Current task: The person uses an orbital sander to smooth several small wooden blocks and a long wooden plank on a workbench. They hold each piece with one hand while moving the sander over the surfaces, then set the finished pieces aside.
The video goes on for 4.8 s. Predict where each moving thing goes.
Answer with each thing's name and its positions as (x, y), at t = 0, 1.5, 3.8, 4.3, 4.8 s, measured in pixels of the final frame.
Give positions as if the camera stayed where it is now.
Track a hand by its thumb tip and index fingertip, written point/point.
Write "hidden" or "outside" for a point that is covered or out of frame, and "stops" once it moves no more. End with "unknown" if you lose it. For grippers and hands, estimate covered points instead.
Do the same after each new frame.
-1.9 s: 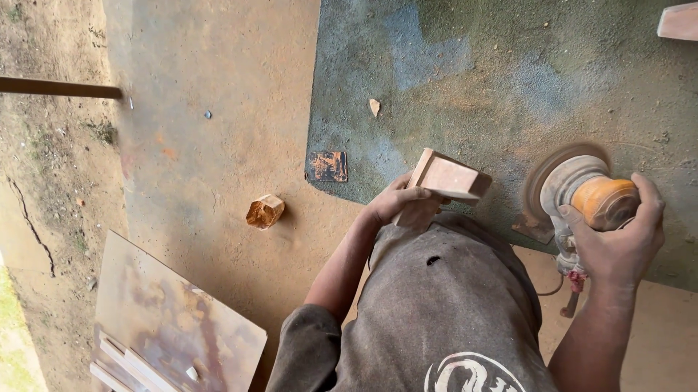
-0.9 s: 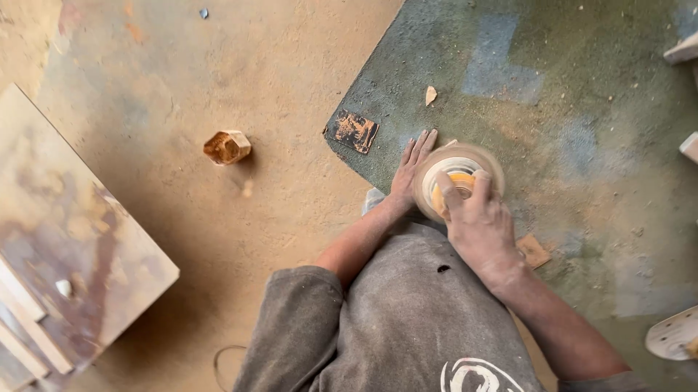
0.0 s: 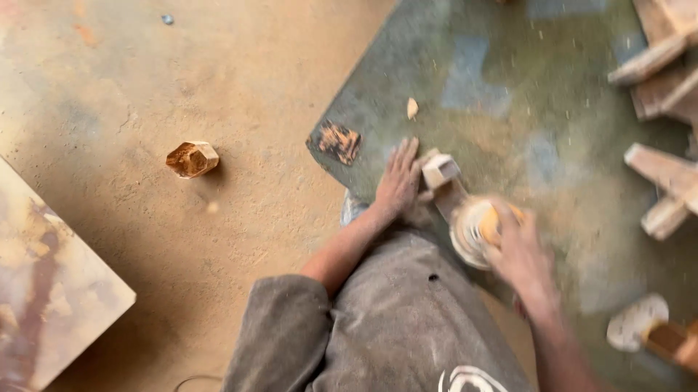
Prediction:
orange orbital sander: (485, 230) (479, 209) hidden hidden hidden
pale three-armed wooden furniture leg: (443, 180) (437, 174) (574, 122) stops
brown three-armed wooden furniture leg: hidden hidden outside outside (483, 154)
left hand: (438, 196)/(427, 151) (436, 193)/(428, 150) (612, 72)/(631, 27) outside (439, 172)/(458, 158)

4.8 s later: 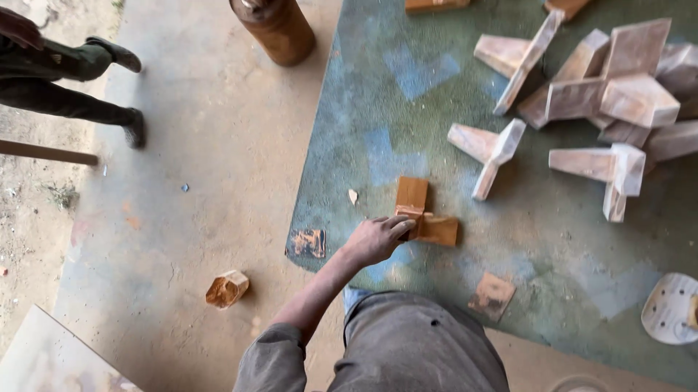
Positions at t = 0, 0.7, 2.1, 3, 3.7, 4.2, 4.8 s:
orange orbital sander: hidden (457, 253) (463, 235) (472, 258) (478, 262) (462, 235) (472, 260)
left hand: (401, 239)/(411, 222) (411, 251)/(421, 239) (417, 249)/(420, 238) (419, 248)/(421, 238) (422, 247)/(427, 234) (421, 248)/(424, 234) (416, 245)/(422, 230)
right hand: (566, 347)/(615, 363) (451, 271)/(459, 237) (450, 248)/(472, 218) (473, 278)/(483, 241) (471, 281)/(491, 248) (451, 252)/(474, 220) (462, 276)/(485, 249)

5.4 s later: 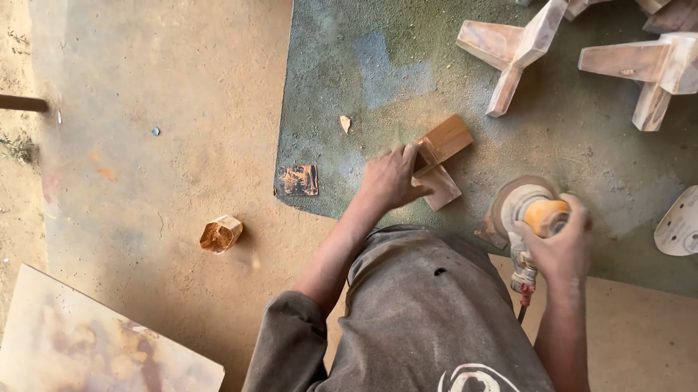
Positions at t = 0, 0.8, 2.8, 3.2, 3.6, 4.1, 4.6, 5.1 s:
orange orbital sander: (534, 213) (455, 139) hidden hidden (441, 121) (446, 142) (520, 169) (454, 142)
brown three-armed wooden furniture leg: (435, 160) (425, 188) hidden hidden (424, 175) (419, 177) (420, 156) (417, 166)
right hand: (517, 227)/(568, 195) (447, 157)/(462, 114) unknown

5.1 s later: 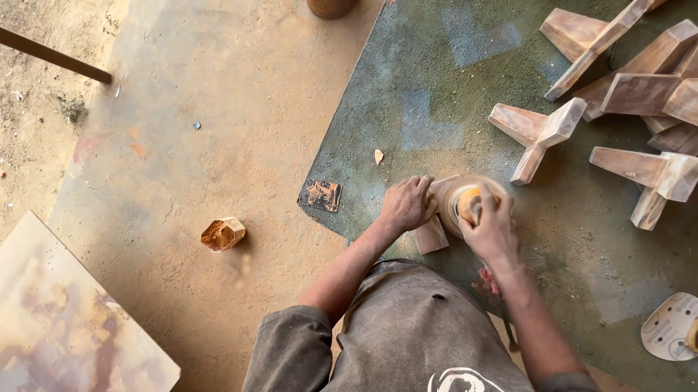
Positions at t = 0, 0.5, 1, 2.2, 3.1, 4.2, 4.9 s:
orange orbital sander: (471, 205) (461, 198) (534, 278) (454, 205) (499, 234) (436, 207) (444, 220)
brown three-armed wooden furniture leg: (432, 218) (428, 224) (435, 168) (413, 192) (421, 190) (429, 174) (436, 186)
left hand: (432, 198)/(428, 179) (434, 198)/(431, 183) (444, 166)/(426, 134) (408, 209)/(404, 194) (412, 205)/(409, 189) (426, 204)/(428, 193) (428, 217)/(434, 197)
right hand: (462, 226)/(482, 184) (453, 213)/(469, 176) (517, 286)/(564, 263) (455, 221)/(461, 179) (484, 253)/(523, 206) (429, 229)/(453, 188) (432, 242)/(462, 198)

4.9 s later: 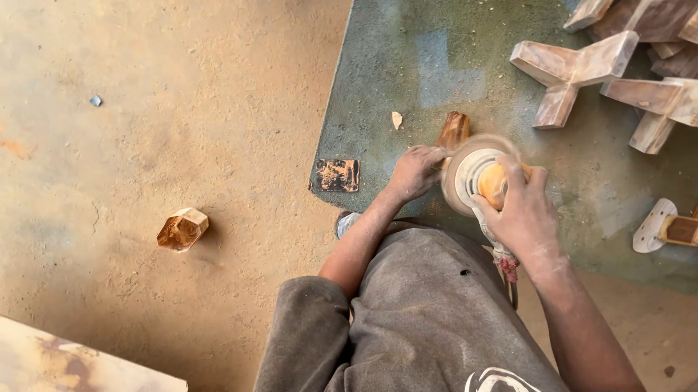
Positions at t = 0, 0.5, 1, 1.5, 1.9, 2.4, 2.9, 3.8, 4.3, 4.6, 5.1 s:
orange orbital sander: (487, 180) (547, 220) (574, 236) (526, 189) (545, 174) (536, 182) (585, 222) (535, 193) (517, 167) (531, 169) (521, 166)
brown three-armed wooden furniture leg: (453, 139) (461, 160) (477, 158) (470, 144) (476, 146) (477, 149) (468, 147) (473, 167) (462, 177) stops
left hand: (447, 174)/(452, 152) (454, 174)/(458, 142) (442, 174)/(442, 146) (447, 163)/(444, 151) (451, 156)/(451, 147) (453, 156)/(454, 149) (478, 190)/(461, 165) (474, 169)/(468, 145) (471, 166)/(467, 152) (469, 169)/(460, 157) (471, 166)/(464, 153)
right hand: (475, 203)/(506, 154) (534, 232)/(579, 203) (557, 244)/(603, 233) (511, 211)/(548, 167) (528, 193)/(565, 145) (524, 205)/(558, 158) (566, 234)/(618, 211) (518, 208)/(561, 174) (506, 184)/(524, 152) (519, 182)/(534, 155) (512, 180)/(514, 151)

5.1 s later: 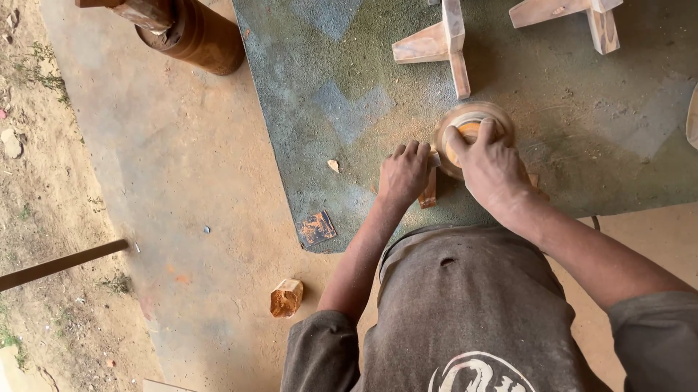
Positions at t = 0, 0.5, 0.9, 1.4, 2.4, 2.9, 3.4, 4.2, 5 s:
orange orbital sander: (473, 139) (554, 147) (585, 181) (421, 180) (571, 178) (544, 157) (426, 159) (432, 150) (462, 146)
brown three-armed wooden furniture leg: (431, 175) (436, 158) (421, 177) (424, 173) (430, 164) (445, 168) hidden hidden (440, 157)
left hand: (434, 161)/(421, 153) (430, 156)/(420, 149) (408, 189)/(398, 167) (411, 179)/(397, 167) (419, 154)/(409, 149) (406, 188)/(398, 172) (422, 167)/(412, 151) (450, 156)/(438, 140) (444, 163)/(434, 147)
right hand: (472, 156)/(458, 129) (541, 167)/(580, 109) (570, 191)/(625, 160) (427, 202)/(410, 165) (558, 195)/(610, 159) (542, 177)/(585, 131) (436, 182)/(419, 128) (449, 175)/(426, 123) (479, 176)/(464, 121)

